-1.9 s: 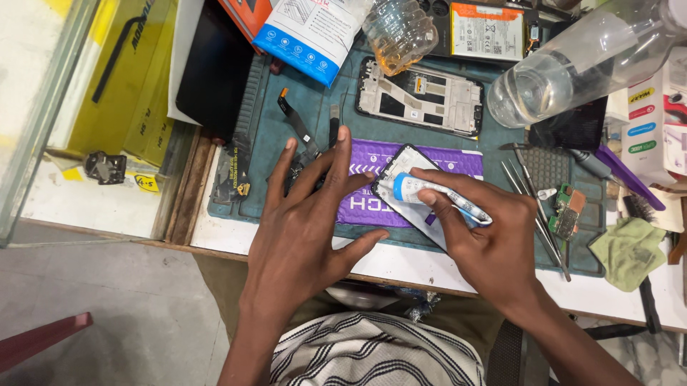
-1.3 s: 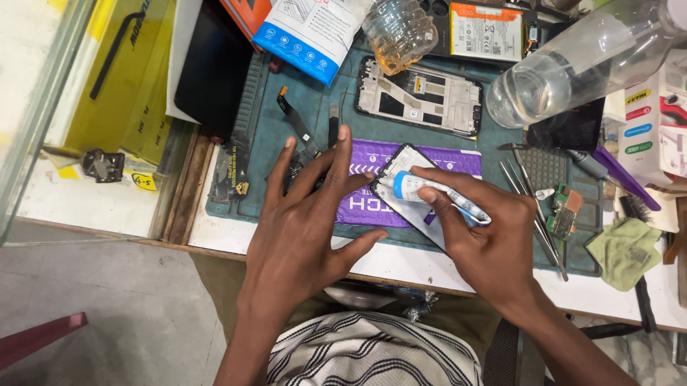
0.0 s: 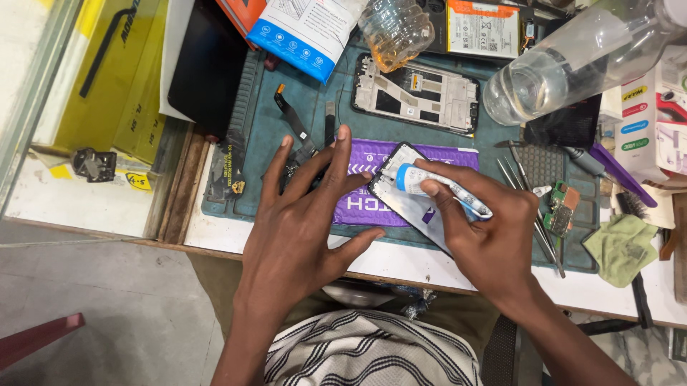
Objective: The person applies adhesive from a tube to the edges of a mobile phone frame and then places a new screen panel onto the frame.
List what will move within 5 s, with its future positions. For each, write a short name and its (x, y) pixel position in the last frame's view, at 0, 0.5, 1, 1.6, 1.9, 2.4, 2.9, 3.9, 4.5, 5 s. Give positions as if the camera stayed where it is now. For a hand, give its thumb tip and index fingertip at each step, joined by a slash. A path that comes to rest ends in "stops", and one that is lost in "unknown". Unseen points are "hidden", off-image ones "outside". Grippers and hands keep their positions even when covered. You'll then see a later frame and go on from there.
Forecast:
white and blue adhesive tube: (440, 189) (442, 185) (444, 182) (445, 179) (446, 177) (446, 174) (446, 174) (450, 174) (461, 169) (540, 203)
phone frame with plain silver plate: (415, 202) (416, 202) (418, 204) (419, 205) (418, 205) (419, 206) (419, 206) (422, 210) (436, 220) (428, 223)
left hand: (383, 233)/(337, 125) (382, 234)/(337, 126) (382, 234)/(342, 130) (381, 237)/(339, 133) (381, 238)/(338, 134) (380, 239)/(337, 134) (380, 239)/(338, 135) (378, 241)/(340, 138) (384, 264)/(389, 197) (379, 258)/(369, 115)
right hand: (429, 185)/(423, 162) (433, 182)/(426, 156) (434, 178)/(428, 153) (435, 176)/(430, 150) (438, 174)/(432, 149) (437, 170)/(436, 148) (440, 170)/(434, 144) (446, 170)/(440, 145) (447, 158)/(436, 143) (536, 185)/(527, 165)

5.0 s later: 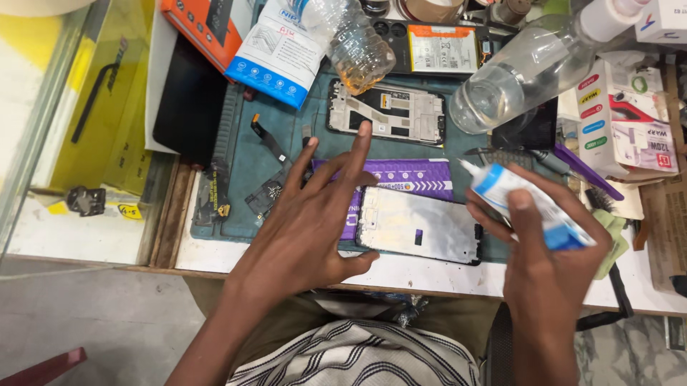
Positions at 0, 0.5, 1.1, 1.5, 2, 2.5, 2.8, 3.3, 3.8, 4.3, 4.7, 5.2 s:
white and blue adhesive tube: (524, 204) (449, 202) (416, 196) (416, 195) (417, 194) (426, 191) (417, 195) (413, 196) (422, 191) (432, 187) (438, 183) (441, 181)
phone frame with plain silver plate: (419, 225) (414, 186) (414, 183) (413, 184) (412, 186) (408, 186) (410, 187) (407, 188) (406, 188) (402, 190) (399, 192) (397, 193)
left hand: (373, 261)/(359, 124) (394, 252)/(315, 129) (391, 246)/(314, 130) (391, 247)/(310, 129) (392, 249)/(310, 130) (390, 248)/(306, 131) (391, 248)/(307, 133) (388, 251)/(308, 135) (386, 251)/(304, 135) (387, 252)/(307, 135) (383, 252)/(301, 137) (378, 255)/(299, 140)
right hand: (519, 186)/(511, 168) (433, 199)/(428, 177) (402, 196)/(396, 171) (404, 191)/(398, 169) (412, 191)/(403, 166) (424, 189)/(414, 161) (413, 192)/(403, 168) (406, 193)/(397, 168) (416, 187)/(409, 163) (426, 182)/(419, 161) (432, 179)/(429, 161) (434, 177)/(429, 159)

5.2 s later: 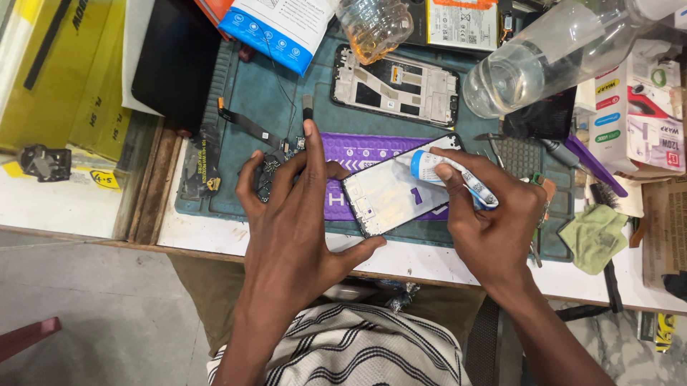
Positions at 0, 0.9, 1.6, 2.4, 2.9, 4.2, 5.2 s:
white and blue adhesive tube: (451, 174) (460, 170) (468, 168) (472, 167) (494, 175) (467, 172) (467, 168)
right hand: (444, 169)/(440, 149) (457, 164)/(450, 144) (466, 163)/(460, 142) (475, 169)/(469, 140) (491, 169)/(495, 149) (470, 172)/(461, 140) (469, 167)/(461, 142)

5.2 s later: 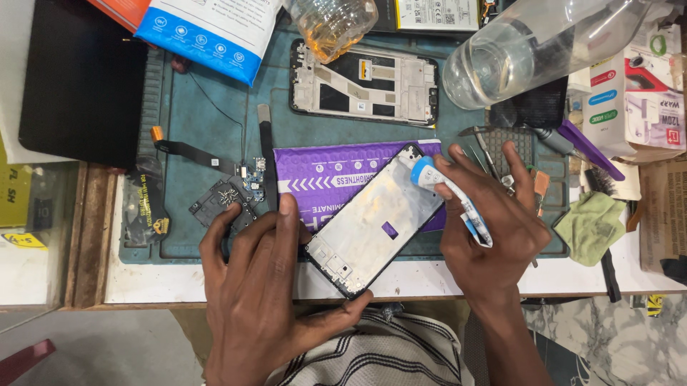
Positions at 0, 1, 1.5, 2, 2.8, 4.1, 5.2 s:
white and blue adhesive tube: (451, 193) (457, 188) (456, 190) (459, 188) (462, 184) (554, 224) (391, 223)
phone frame with plain silver plate: (376, 220) (376, 222) (375, 222) (376, 221) (376, 219) (412, 244) (374, 224)
left hand: (368, 299)/(282, 197) (368, 299)/(280, 199) (369, 301)/(281, 200) (368, 301)/(279, 199) (368, 295)/(278, 196) (366, 221)/(510, 198) (333, 247)/(325, 100)
right hand: (453, 189)/(442, 166) (453, 179)/(451, 154) (452, 181)/(449, 159) (455, 180)/(454, 159) (459, 175)/(458, 161) (555, 209)/(557, 186) (377, 223)/(356, 199)

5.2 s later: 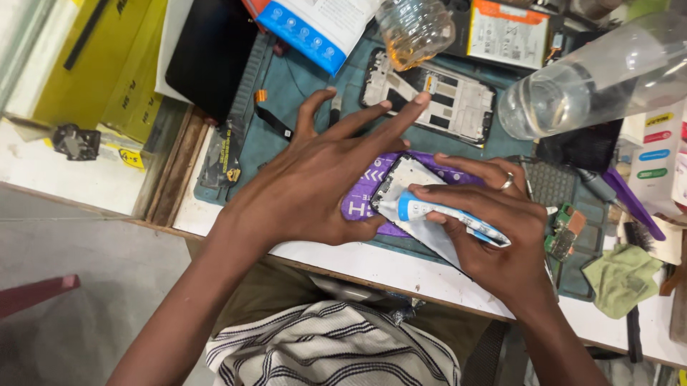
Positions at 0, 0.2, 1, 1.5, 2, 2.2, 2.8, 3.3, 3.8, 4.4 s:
white and blue adhesive tube: (447, 217) (440, 212) (435, 208) (433, 207) (434, 206) (434, 206) (437, 207) (439, 208) (441, 208) (527, 207)
right hand: (432, 217)/(420, 189) (427, 213)/(416, 188) (426, 212)/(414, 188) (423, 212)/(412, 195) (422, 212)/(416, 186) (423, 212)/(416, 184) (429, 213)/(421, 182) (425, 214)/(420, 185) (436, 215)/(423, 182) (499, 197)/(514, 171)

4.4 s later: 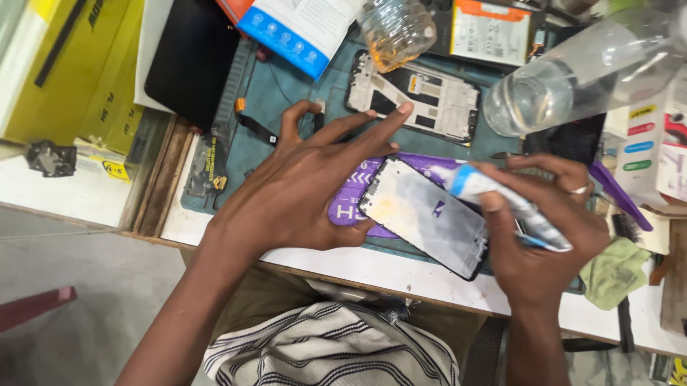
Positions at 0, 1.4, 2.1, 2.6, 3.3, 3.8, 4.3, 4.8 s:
white and blue adhesive tube: (507, 204) outside outside stops
phone frame with plain silver plate: (425, 218) (480, 268) stops
white and blue screen pouch: (301, 27) (301, 27) outside (250, 42) (357, 186) (224, 44) (389, 32) (373, 71)
new phone screen panel: hidden hidden hidden hidden hidden (413, 229) (505, 282) (444, 280)
left hand: (366, 234)/(403, 103) (295, 179)/(234, 118) (269, 49)/(264, 52) (169, 117)/(153, 98) (403, 351)/(178, 50) unknown
right hand: (482, 194)/(496, 168) (581, 223)/(617, 208) (571, 266)/(587, 255) (543, 242)/(549, 222) (453, 205)/(420, 162) (472, 261)/(454, 220) (505, 327)/(540, 347) (410, 349)/(399, 340)

